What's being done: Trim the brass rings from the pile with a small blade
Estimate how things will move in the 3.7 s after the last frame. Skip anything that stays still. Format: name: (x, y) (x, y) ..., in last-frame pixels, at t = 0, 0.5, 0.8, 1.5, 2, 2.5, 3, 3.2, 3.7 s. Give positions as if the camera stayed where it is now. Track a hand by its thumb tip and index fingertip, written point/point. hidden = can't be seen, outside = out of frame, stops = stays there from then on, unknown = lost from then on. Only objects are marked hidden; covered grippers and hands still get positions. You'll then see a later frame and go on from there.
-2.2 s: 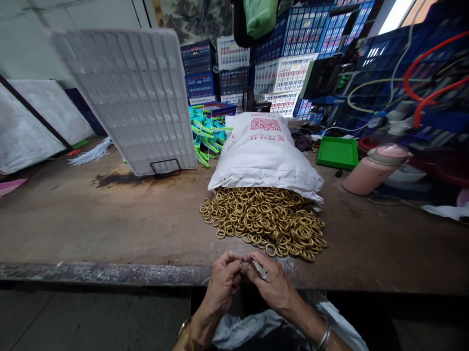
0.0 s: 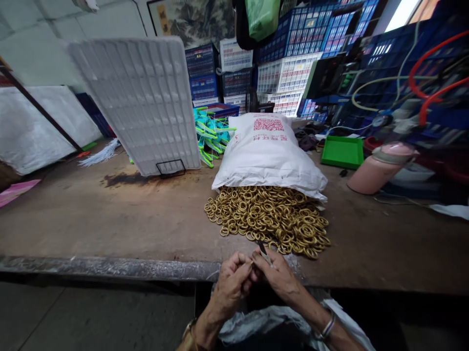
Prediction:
small blade with a pale handle: (265, 253) (268, 253) (259, 263) (265, 257) (270, 253) (278, 258) (273, 253) (272, 255) (264, 263)
brass ring: (251, 263) (251, 260) (246, 259) (248, 267) (240, 263) hidden hidden hidden hidden
left hand: (251, 262)/(251, 272) (246, 257)/(246, 268) (244, 256)/(242, 264) (244, 265)/(242, 275) (241, 258)/(244, 253) (253, 250)/(251, 254) (264, 259)/(263, 269) (259, 257)/(258, 269) (257, 256)/(254, 268)
right hand: (252, 253)/(253, 264) (255, 252)/(256, 264) (258, 267)/(252, 268) (280, 268)/(268, 259) (285, 258)/(276, 251) (265, 253)/(269, 265) (264, 251)/(266, 263) (262, 251)/(263, 262) (271, 273)/(261, 271)

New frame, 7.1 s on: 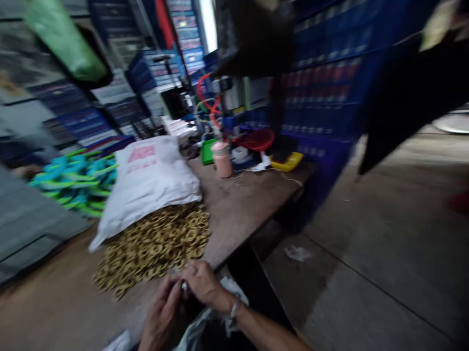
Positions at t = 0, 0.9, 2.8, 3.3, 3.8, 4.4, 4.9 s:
small blade with a pale handle: (184, 285) (175, 289) (182, 257) (175, 264) (164, 275) (161, 289) (168, 294)
brass ring: hidden hidden hidden hidden (151, 300) (146, 308) (150, 308)
left hand: (186, 285)/(183, 286) (155, 288)/(162, 296) unknown
right hand: (184, 272)/(187, 280) (182, 292)/(173, 294) (175, 257)/(180, 265) (162, 267)/(170, 274) (150, 289)/(162, 291) (149, 295)/(158, 305) (164, 297)/(165, 306)

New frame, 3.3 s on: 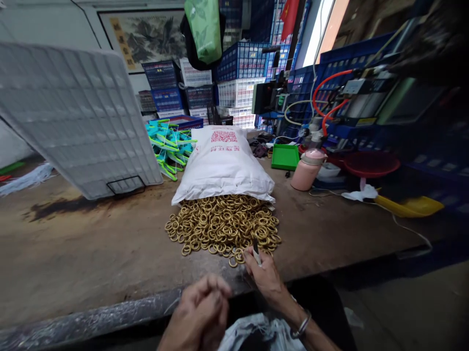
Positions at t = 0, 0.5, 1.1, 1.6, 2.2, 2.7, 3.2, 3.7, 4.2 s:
small blade with a pale handle: (256, 254) (244, 259) (238, 270) (240, 278) (240, 266) (239, 254) (233, 260) stops
brass ring: hidden (232, 276) (226, 281) (226, 281) (225, 296) (210, 309) hidden hidden hidden
brass ring: hidden hidden hidden hidden hidden (233, 261) (222, 262) (223, 268) (222, 270)
left hand: (216, 284)/(220, 282) (224, 284)/(232, 271) (227, 280)/(229, 293) (221, 277)/(225, 291) (222, 291)/(222, 305) (213, 279)/(218, 283) (220, 262)/(222, 266) (222, 267)/(224, 277) (218, 267)/(221, 283)
right hand: (244, 251)/(247, 261) (230, 265)/(238, 273) (228, 270)/(233, 283) (235, 279)/(234, 287) (250, 275)/(241, 271) (244, 257)/(242, 254) (233, 261)/(229, 259) (226, 259)/(228, 272) (229, 261)/(229, 271)

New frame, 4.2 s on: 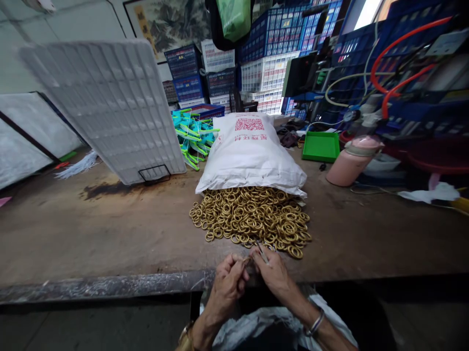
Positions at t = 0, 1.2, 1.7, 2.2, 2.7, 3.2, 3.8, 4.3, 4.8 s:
small blade with a pale handle: (262, 253) (256, 252) (257, 256) (256, 259) (259, 263) (257, 263) (250, 272) (250, 272) (271, 247)
brass ring: (246, 260) (230, 285) (232, 284) hidden hidden hidden hidden hidden hidden
left hand: (243, 257)/(245, 273) (233, 265)/(236, 263) (237, 262)/(236, 269) (240, 261)/(240, 262) (245, 267)/(244, 280) (243, 268)/(245, 283) (240, 266)/(240, 275) (240, 266)/(241, 278) (238, 267)/(246, 280)
right hand: (253, 253)/(253, 262) (263, 255)/(261, 250) (263, 260)/(260, 255) (261, 260)/(259, 259) (250, 261)/(252, 271) (248, 262)/(253, 275) (261, 283)/(251, 278) (262, 283)/(251, 276) (276, 253)/(274, 250)

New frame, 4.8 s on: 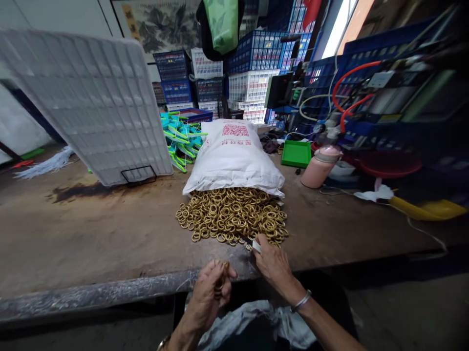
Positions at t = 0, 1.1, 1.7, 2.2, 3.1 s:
small blade with a pale handle: (254, 244) (244, 249) (243, 254) (245, 258) (248, 252)
brass ring: hidden (230, 257) (230, 259) (230, 260) (232, 299)
left hand: (224, 261)/(231, 274) (228, 254)/(229, 261) (230, 255)/(229, 260) (227, 256)/(226, 264) (231, 297)/(227, 306)
right hand: (258, 249)/(256, 246) (233, 249)/(238, 268) (233, 254)/(237, 265) (239, 257)/(239, 268) (257, 260)/(252, 254)

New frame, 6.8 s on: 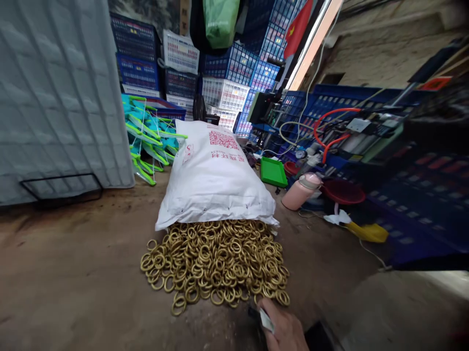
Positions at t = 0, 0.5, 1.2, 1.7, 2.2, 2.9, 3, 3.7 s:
small blade with a pale handle: (263, 318) (280, 312) (275, 296) (272, 302) (267, 302) stops
right hand: (269, 324)/(258, 315) (282, 315)/(274, 313) (280, 299)/(276, 292) (262, 302)/(264, 310) (258, 309)/(258, 314) unknown

